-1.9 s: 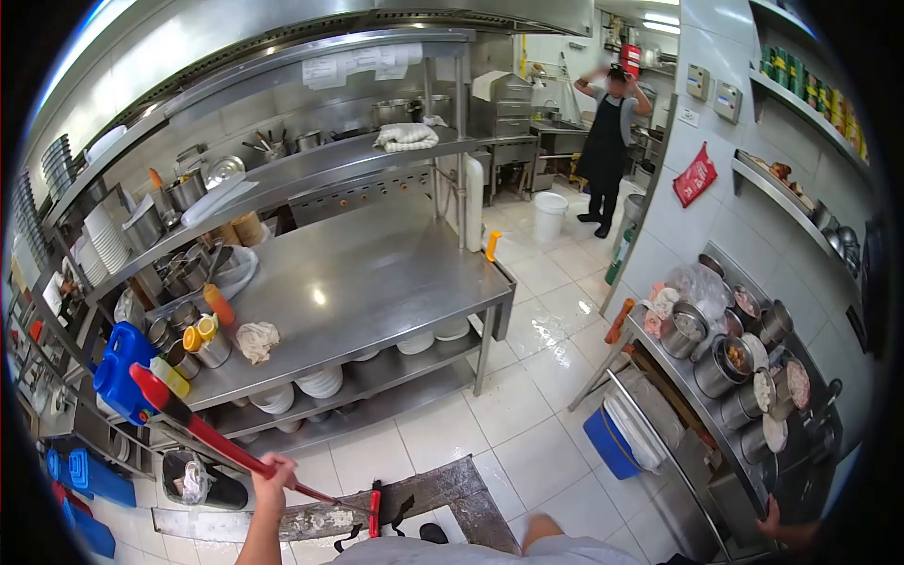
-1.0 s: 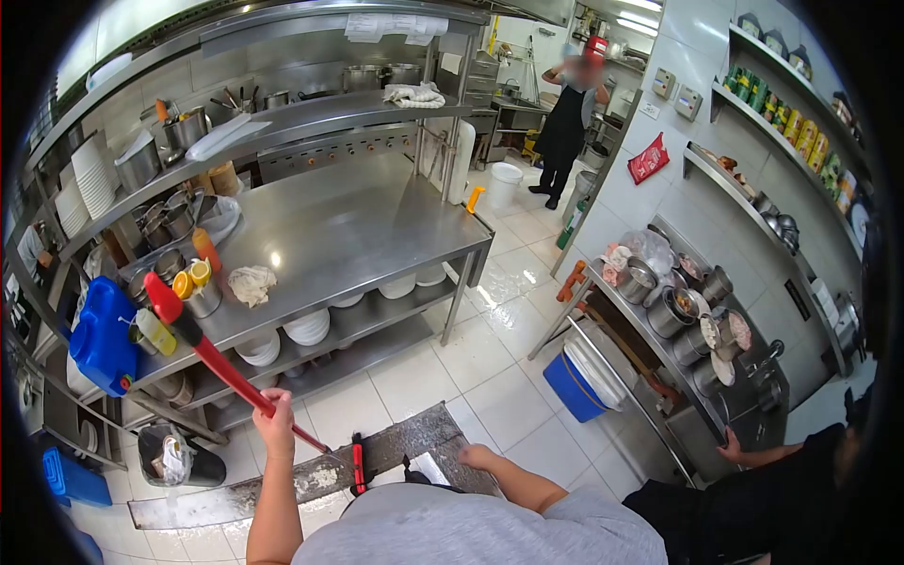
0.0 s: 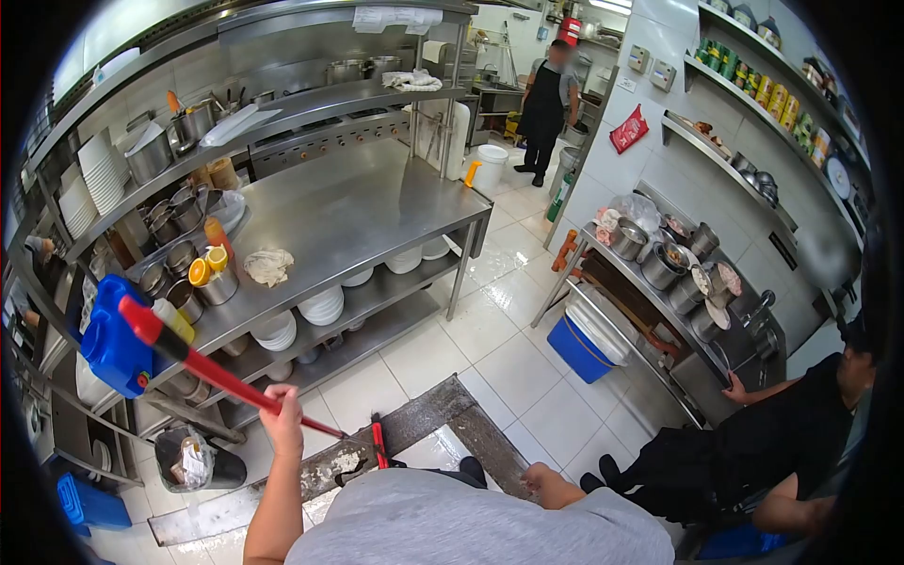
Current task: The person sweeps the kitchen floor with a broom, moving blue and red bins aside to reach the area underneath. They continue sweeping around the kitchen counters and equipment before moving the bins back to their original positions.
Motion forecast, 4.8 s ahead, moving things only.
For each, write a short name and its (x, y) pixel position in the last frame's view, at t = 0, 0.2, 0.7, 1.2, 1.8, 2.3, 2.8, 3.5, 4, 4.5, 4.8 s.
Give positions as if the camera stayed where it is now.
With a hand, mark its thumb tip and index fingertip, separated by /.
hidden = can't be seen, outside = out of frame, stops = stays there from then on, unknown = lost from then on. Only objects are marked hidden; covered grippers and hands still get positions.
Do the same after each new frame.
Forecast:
red-handled broom: (261, 403) (242, 410) (280, 374) (349, 367) (370, 348) (377, 344) (527, 367) (330, 511) outside outside outside
left hand: (292, 391)/(290, 394) (272, 396)/(271, 400) (297, 358)/(296, 362) (359, 346)/(358, 351) (390, 336)/(388, 339) (397, 334)/(395, 337) (532, 374)/(524, 378) (379, 476)/(375, 476) outside (195, 554)/(198, 552) outside
right hand: (518, 478)/(523, 482) (514, 473)/(518, 474) (547, 465)/(552, 464) (581, 460)/(574, 453) (583, 462)/(579, 461) (579, 460)/(579, 460) (682, 258)/(648, 216) (447, 458)/(424, 475) (149, 529)/(166, 543) unknown

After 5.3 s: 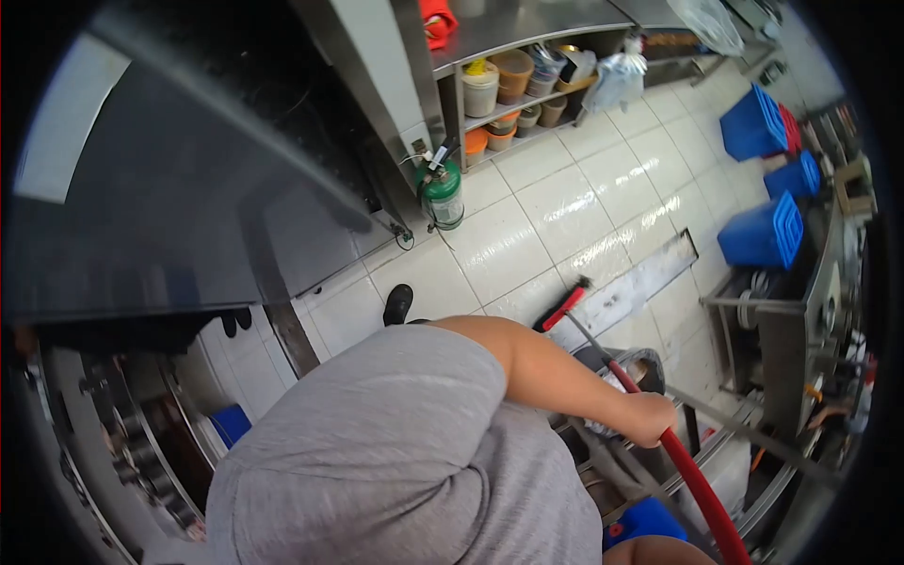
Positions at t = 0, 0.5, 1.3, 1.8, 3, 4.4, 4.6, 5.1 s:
red-handled broom: (643, 405) (495, 375) (456, 258) (429, 264) (577, 435) (606, 203) (628, 213) (630, 167)
left hand: (651, 441)/(653, 437) (556, 332)/(530, 340) (472, 232)/(463, 243) (448, 225)/(439, 236) (577, 431)/(576, 426) (590, 225)/(586, 222) (615, 259)/(616, 257) (633, 253)/(636, 253)

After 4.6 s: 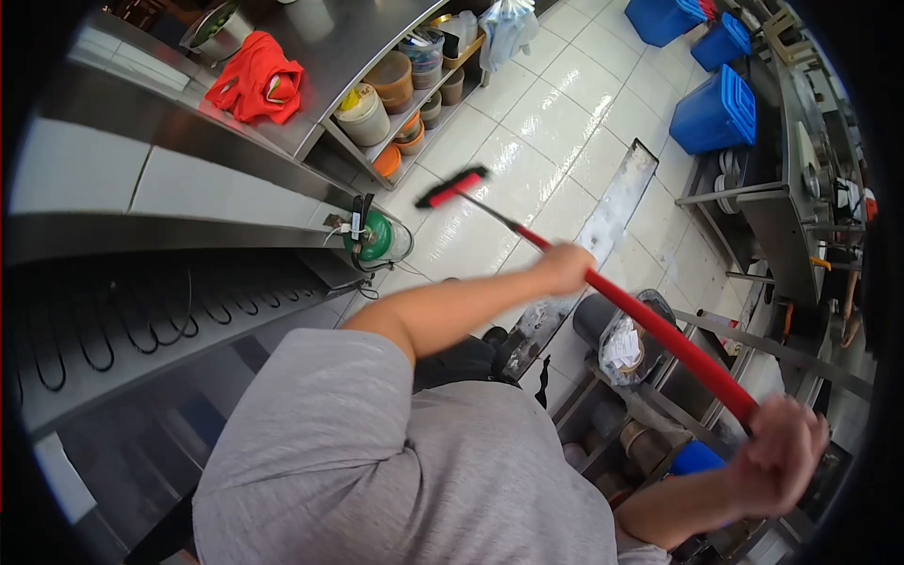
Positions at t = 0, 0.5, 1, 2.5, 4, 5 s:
red-handled broom: (582, 270) (571, 264) (520, 201) (476, 225) (528, 338) (479, 217)
left hand: (581, 278)/(581, 276) (598, 323)/(601, 317) (537, 247)/(534, 237) (486, 233)/(469, 234) (565, 405)/(567, 398) (451, 367)/(441, 354)

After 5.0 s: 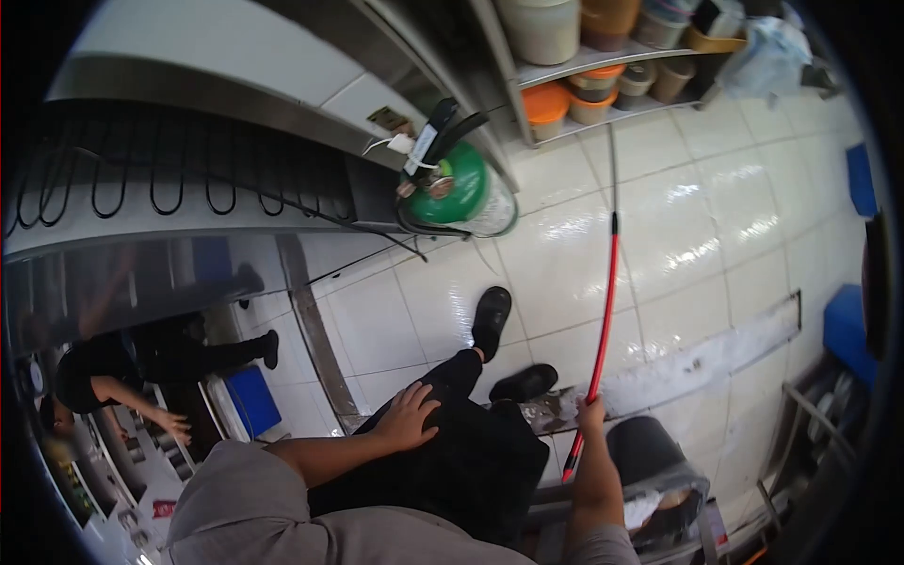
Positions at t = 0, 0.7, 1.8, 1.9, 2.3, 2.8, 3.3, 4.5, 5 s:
red-handled broom: (613, 254) (594, 212) (581, 206) (585, 207) (585, 379) (698, 296) (517, 533) (845, 290) hidden
left hand: (436, 427)/(437, 402) (410, 407)/(408, 384) unknown
right hand: (578, 397)/(587, 400) (584, 351)/(595, 334) (580, 298)/(587, 317) (585, 301)/(589, 322) (531, 515)/(530, 523) (651, 409)/(673, 388) outside (825, 431)/(834, 410) unknown

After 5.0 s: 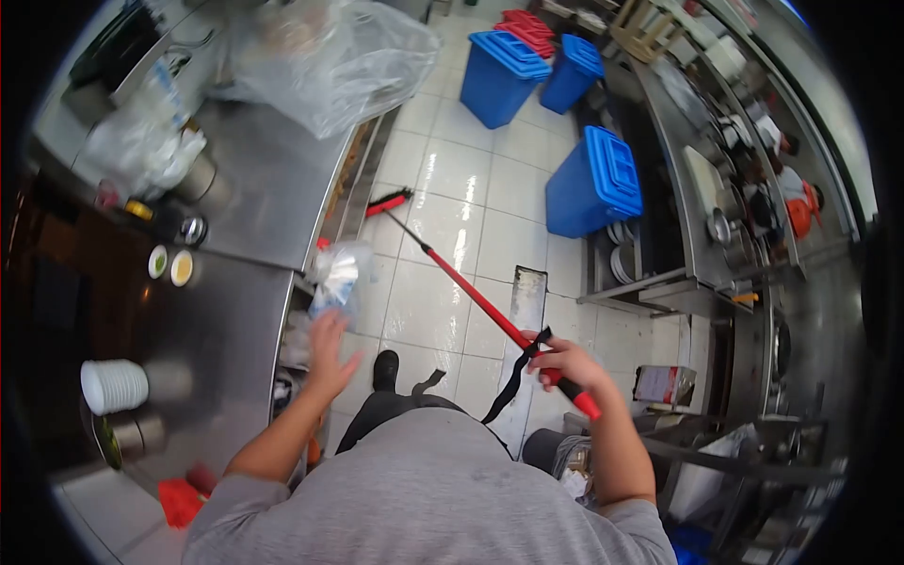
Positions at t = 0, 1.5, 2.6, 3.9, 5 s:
red-handled broom: (463, 285) (512, 50) (592, 29) (562, 94) (590, 78)
left hand: (358, 354)/(348, 317) (502, 78)/(500, 76) (595, 59)/(586, 59) (553, 99)/(552, 102) (588, 83)/(586, 84)
right hand: (539, 364)/(526, 339) (564, 26)/(568, 28) (617, 1)/(620, 5) (549, 72)/(544, 85) (609, 34)/(612, 45)

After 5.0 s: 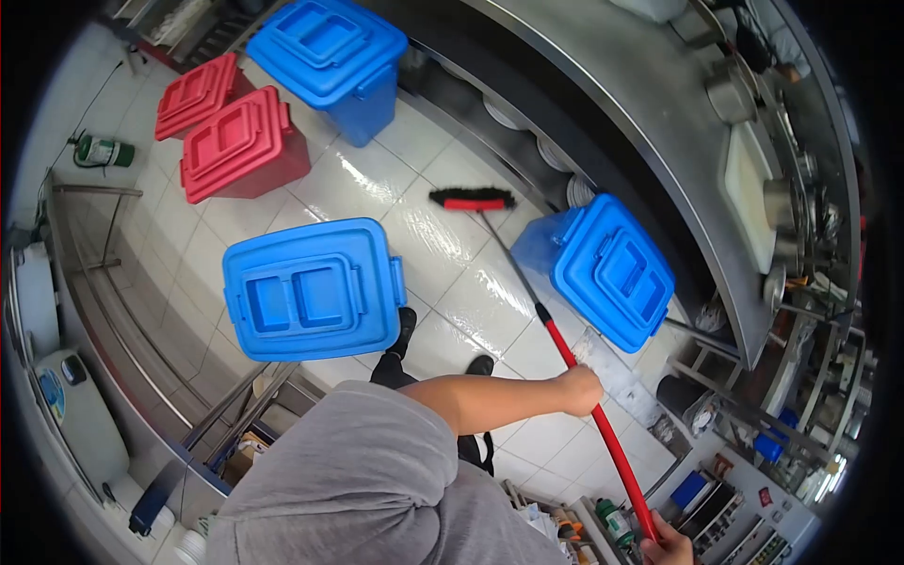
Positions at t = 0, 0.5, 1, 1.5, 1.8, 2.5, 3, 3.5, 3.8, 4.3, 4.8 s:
red-handled broom: (565, 353) (443, 293) (477, 279) (522, 394) (522, 417) (573, 517) (642, 547) (662, 536) (652, 538) (638, 515) (680, 516)
blue lidded bin: (600, 268) (600, 268) (600, 268) (600, 268) (600, 268) (600, 268) (600, 268) (600, 268) (600, 268) (585, 283) (493, 345)
left hand: (584, 399)/(580, 397) (473, 296)/(473, 291) (496, 288)/(498, 282) (515, 428)/(515, 422) (509, 439)/(507, 434) (530, 481)/(530, 474) (609, 521)/(608, 519) (626, 514)/(634, 508) (613, 407)/(589, 394) (550, 295)/(545, 298) (516, 379)/(491, 350)
right hand: (647, 543)/(654, 519) (602, 460)/(593, 418) (559, 457)/(562, 417) outside/(533, 541) outside/(528, 564) unknown

